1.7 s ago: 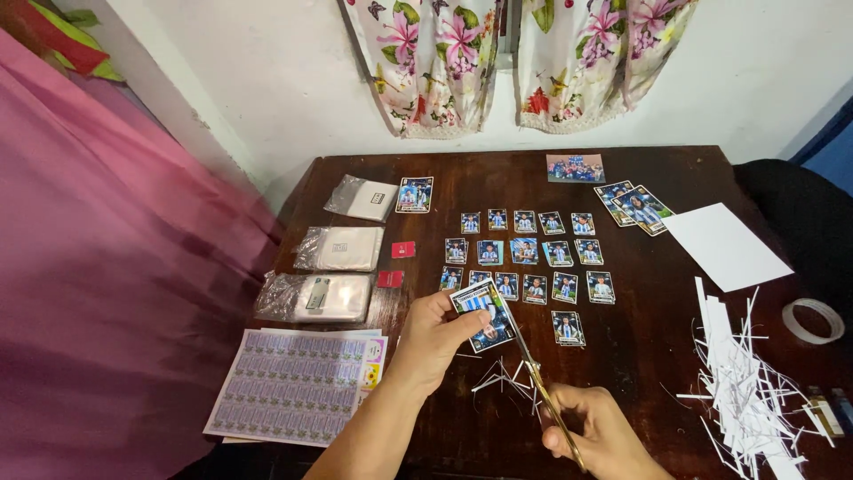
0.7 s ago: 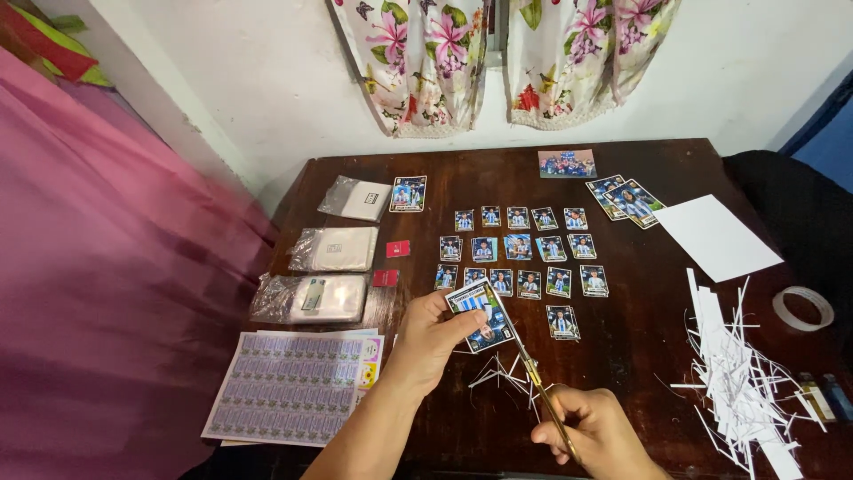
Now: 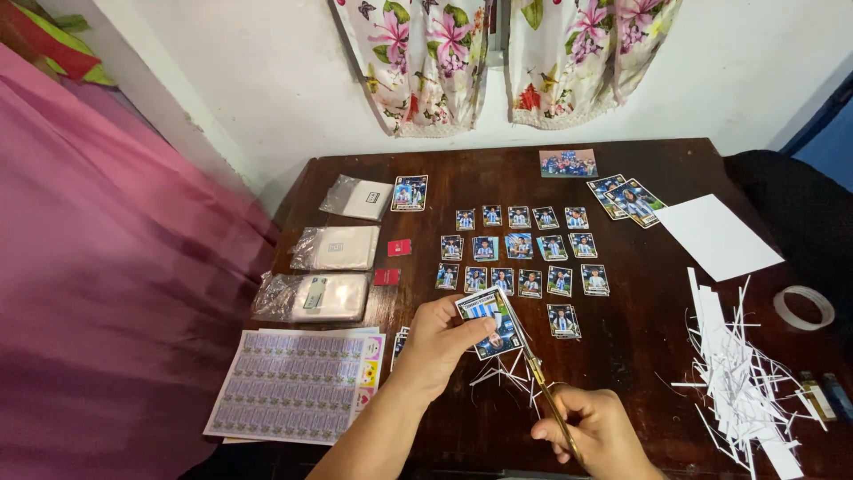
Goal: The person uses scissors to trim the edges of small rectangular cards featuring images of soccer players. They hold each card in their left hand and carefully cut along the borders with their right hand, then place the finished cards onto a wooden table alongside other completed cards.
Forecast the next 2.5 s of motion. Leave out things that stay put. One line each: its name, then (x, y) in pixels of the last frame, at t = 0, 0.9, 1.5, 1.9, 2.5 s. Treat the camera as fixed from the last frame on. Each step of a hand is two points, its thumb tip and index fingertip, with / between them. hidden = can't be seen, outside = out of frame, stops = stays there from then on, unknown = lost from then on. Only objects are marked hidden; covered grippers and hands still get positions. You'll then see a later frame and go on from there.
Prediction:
soccer player card: (488, 323) (460, 315) (468, 320) stops
left hand: (491, 324)/(497, 313) (463, 316)/(464, 304) (473, 320)/(470, 316) stops
right hand: (534, 428)/(559, 437) (527, 417)/(535, 421) (536, 433)/(542, 439) stops

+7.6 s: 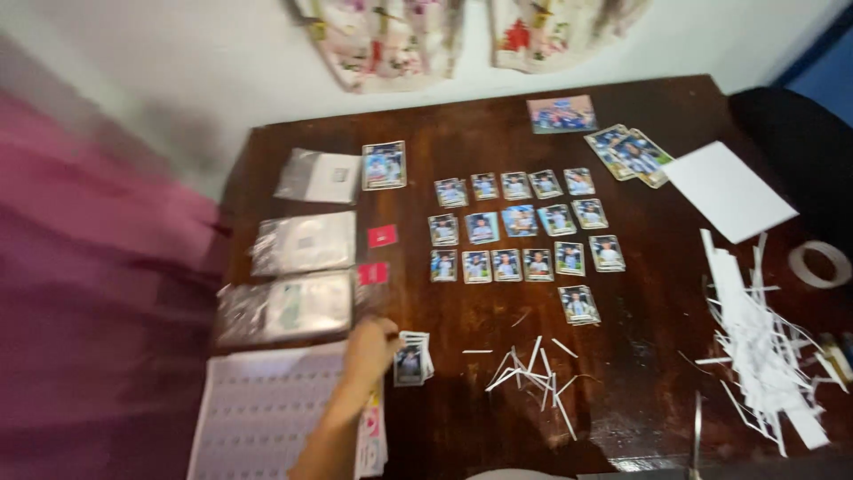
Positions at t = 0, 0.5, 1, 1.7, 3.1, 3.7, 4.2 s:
gold-handled scissors: (697, 440) (697, 440) (624, 407) (583, 401) (602, 469) (604, 457) (600, 448)
soccer player card: (409, 363) (399, 355) (462, 336) (475, 325) (498, 327) stops
left hand: (402, 341)/(394, 328) (404, 379)/(390, 343) (456, 345)/(456, 336) (489, 347)/(489, 329) (511, 346)/(517, 328) stops

